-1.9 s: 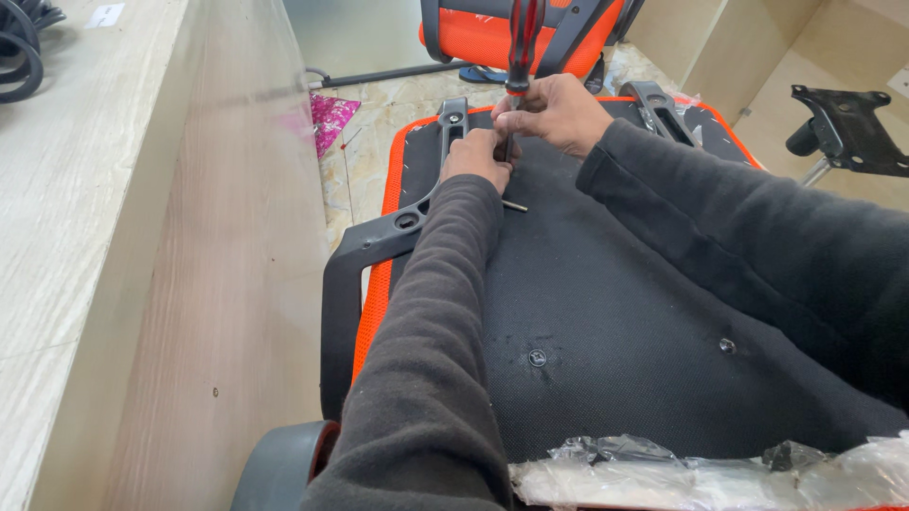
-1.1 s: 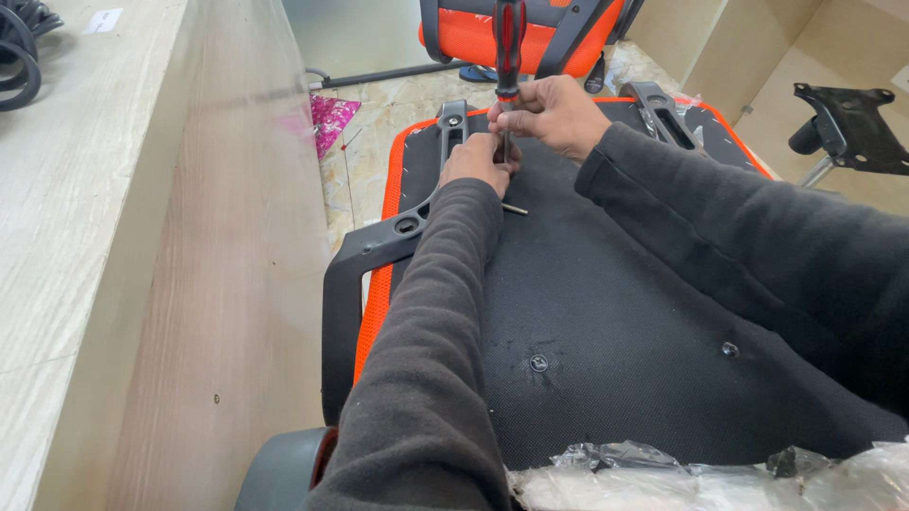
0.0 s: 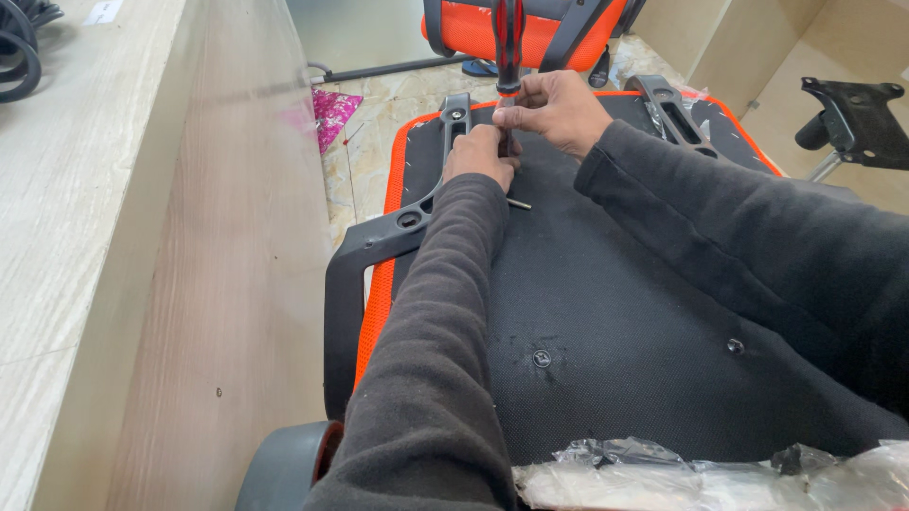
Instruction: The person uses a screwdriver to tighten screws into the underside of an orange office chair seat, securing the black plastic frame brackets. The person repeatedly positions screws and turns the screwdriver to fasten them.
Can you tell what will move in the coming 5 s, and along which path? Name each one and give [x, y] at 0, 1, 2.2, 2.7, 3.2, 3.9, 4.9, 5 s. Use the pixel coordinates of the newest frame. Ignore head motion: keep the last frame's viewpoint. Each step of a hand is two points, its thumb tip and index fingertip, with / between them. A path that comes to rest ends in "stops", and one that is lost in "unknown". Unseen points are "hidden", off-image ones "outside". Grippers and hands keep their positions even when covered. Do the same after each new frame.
red and black screwdriver: [508, 68] [499, 60] [569, 60] [618, 141] [598, 155] [603, 185] [585, 242] [589, 242]
left hand: [515, 161]/[513, 151] [510, 162]/[506, 150] [533, 246]/[558, 216] [537, 260]/[550, 230] [540, 252]/[549, 227] [570, 316]/[582, 295] [546, 351]/[536, 339] [551, 352]/[534, 337]
right hand: [501, 118]/[502, 109] [499, 81]/[482, 76] [562, 64]/[547, 71] [635, 130]/[601, 151] [601, 161]/[583, 172] [612, 191]/[587, 204] [581, 284]/[563, 244] [585, 287]/[564, 248]

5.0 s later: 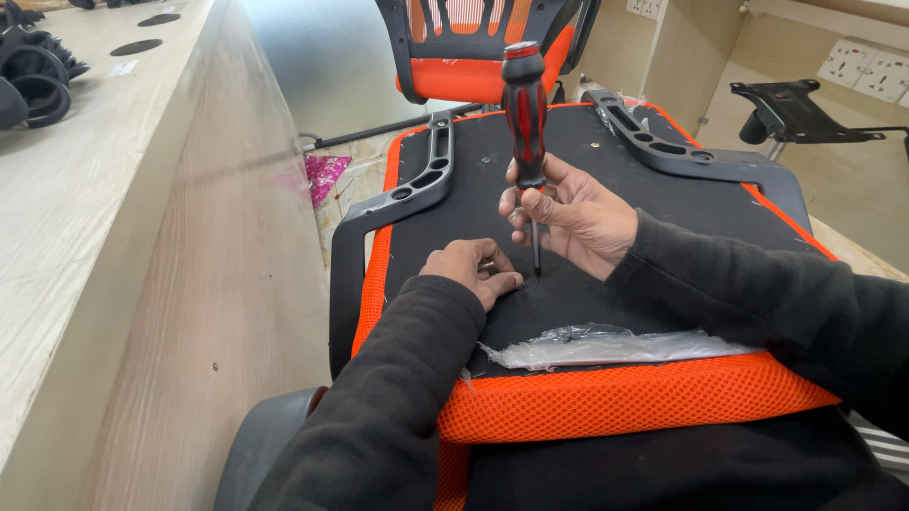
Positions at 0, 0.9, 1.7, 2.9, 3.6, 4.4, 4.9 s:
red and black screwdriver: [530, 163] [528, 173] [517, 175] [520, 170] [499, 178] [501, 175] [506, 182]
left hand: [520, 282]/[506, 278] [519, 277]/[505, 270] [524, 288]/[513, 278] [530, 277]/[523, 266] [536, 282]/[515, 275] [537, 263]/[522, 259] [550, 269]/[518, 270]
right hand: [531, 197]/[514, 177] [523, 209]/[506, 189] [512, 216]/[497, 193] [527, 157]/[501, 188] [527, 166]/[487, 197] [510, 191]/[488, 189] [508, 225]/[508, 214]

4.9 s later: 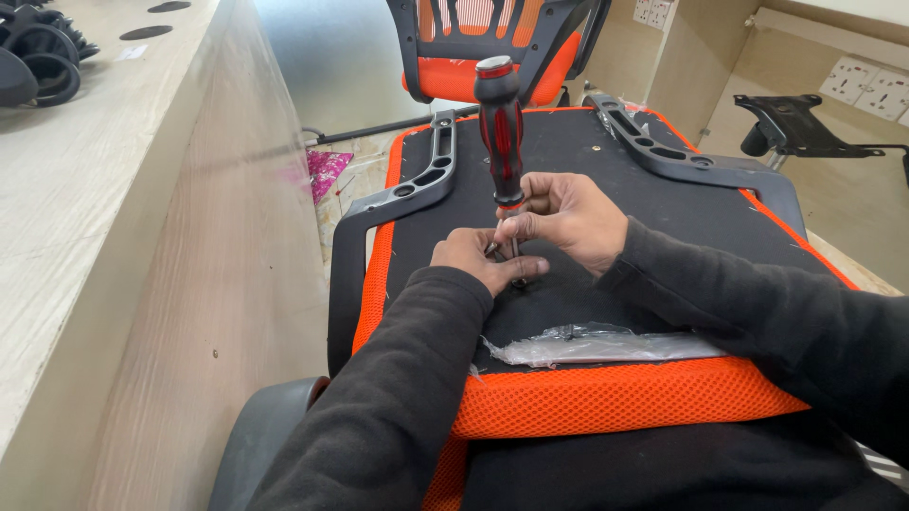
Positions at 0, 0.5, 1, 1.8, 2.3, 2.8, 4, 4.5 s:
red and black screwdriver: [507, 180] [517, 167] [510, 167] [517, 167] stops
left hand: [548, 267]/[516, 268] [490, 236]/[503, 245] [529, 269]/[521, 258] [532, 281]/[513, 267] [530, 281]/[511, 267] [531, 278]/[515, 265] [528, 266]/[529, 250] [532, 265]/[525, 247]
right hand: [508, 223]/[508, 213] [512, 225]/[508, 207] [513, 221]/[501, 212] [515, 227]/[511, 214] [516, 227]/[512, 213] [514, 221]/[509, 206] [523, 211]/[508, 197] [524, 215]/[507, 205]

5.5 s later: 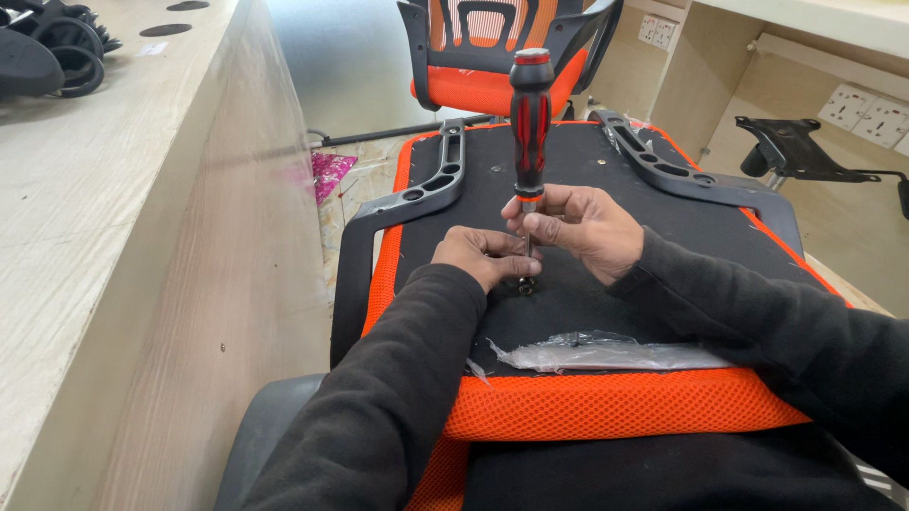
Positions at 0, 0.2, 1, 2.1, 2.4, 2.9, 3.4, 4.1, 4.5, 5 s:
red and black screwdriver: [528, 173] [540, 181] [538, 171] [537, 175] [528, 170] [534, 165] [536, 166] [537, 162] [531, 161] [539, 158]

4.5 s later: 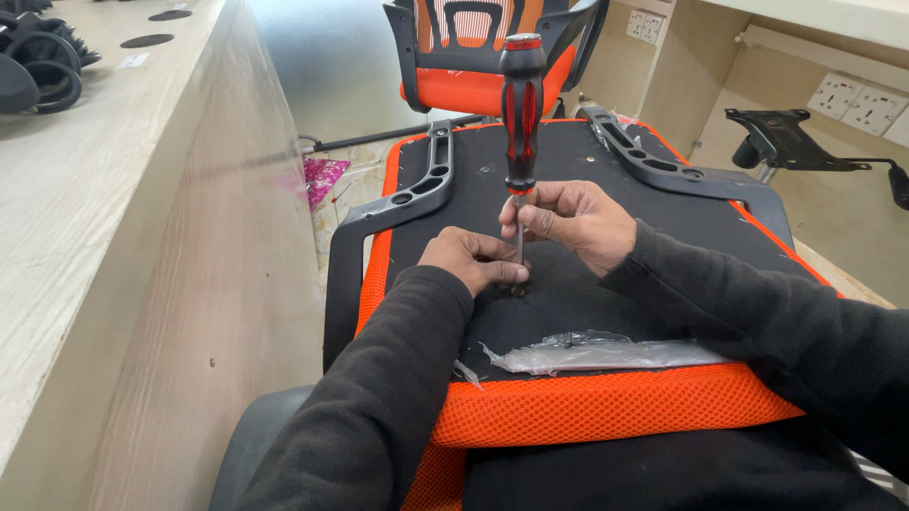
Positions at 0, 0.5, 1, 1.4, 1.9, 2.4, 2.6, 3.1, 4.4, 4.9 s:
red and black screwdriver: [520, 166] [528, 162] [531, 161] [535, 167] [536, 162] [524, 173] [524, 169] [534, 153] [496, 263] [493, 268]
left hand: [525, 278]/[524, 260] [526, 272]/[525, 253] [527, 277]/[528, 260] [532, 280]/[521, 262] [533, 279]/[521, 261] [534, 283]/[524, 265] [534, 285]/[525, 265] [528, 295]/[519, 274] [499, 263]/[486, 263] [501, 279]/[490, 268]
right hand: [525, 220]/[511, 215] [528, 218]/[512, 217] [527, 219]/[517, 211] [528, 227]/[523, 212] [527, 226]/[525, 207] [520, 241]/[515, 228] [523, 235]/[524, 222] [530, 217]/[521, 214] [522, 295]/[519, 279] [520, 304]/[519, 288]

